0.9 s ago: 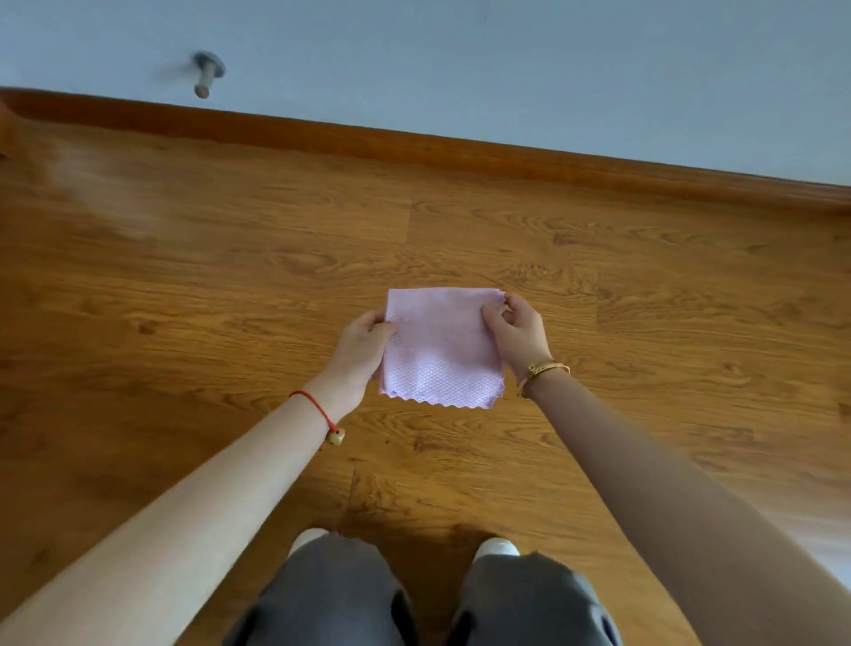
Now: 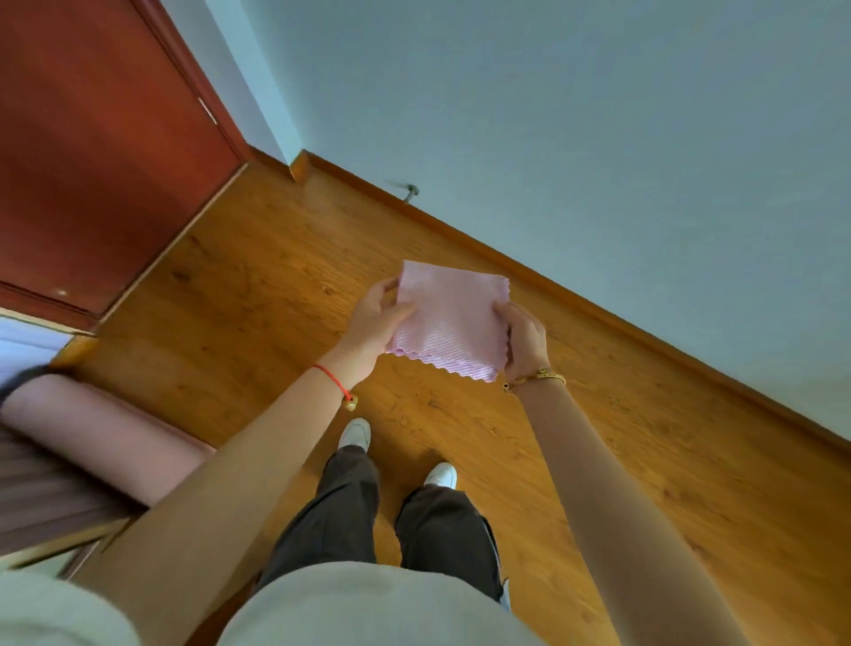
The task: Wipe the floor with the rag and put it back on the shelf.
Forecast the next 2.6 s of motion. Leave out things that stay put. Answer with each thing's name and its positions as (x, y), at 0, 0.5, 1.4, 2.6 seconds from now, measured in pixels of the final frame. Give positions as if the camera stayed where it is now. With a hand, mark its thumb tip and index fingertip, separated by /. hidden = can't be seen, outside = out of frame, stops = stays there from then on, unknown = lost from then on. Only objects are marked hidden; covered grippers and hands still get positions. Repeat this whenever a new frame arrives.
folded pink rag: (449, 320) (225, 313) outside outside
left hand: (420, 299)/(404, 280) (154, 311)/(138, 285) outside outside
right hand: (491, 305)/(482, 306) (272, 262)/(254, 270) outside outside

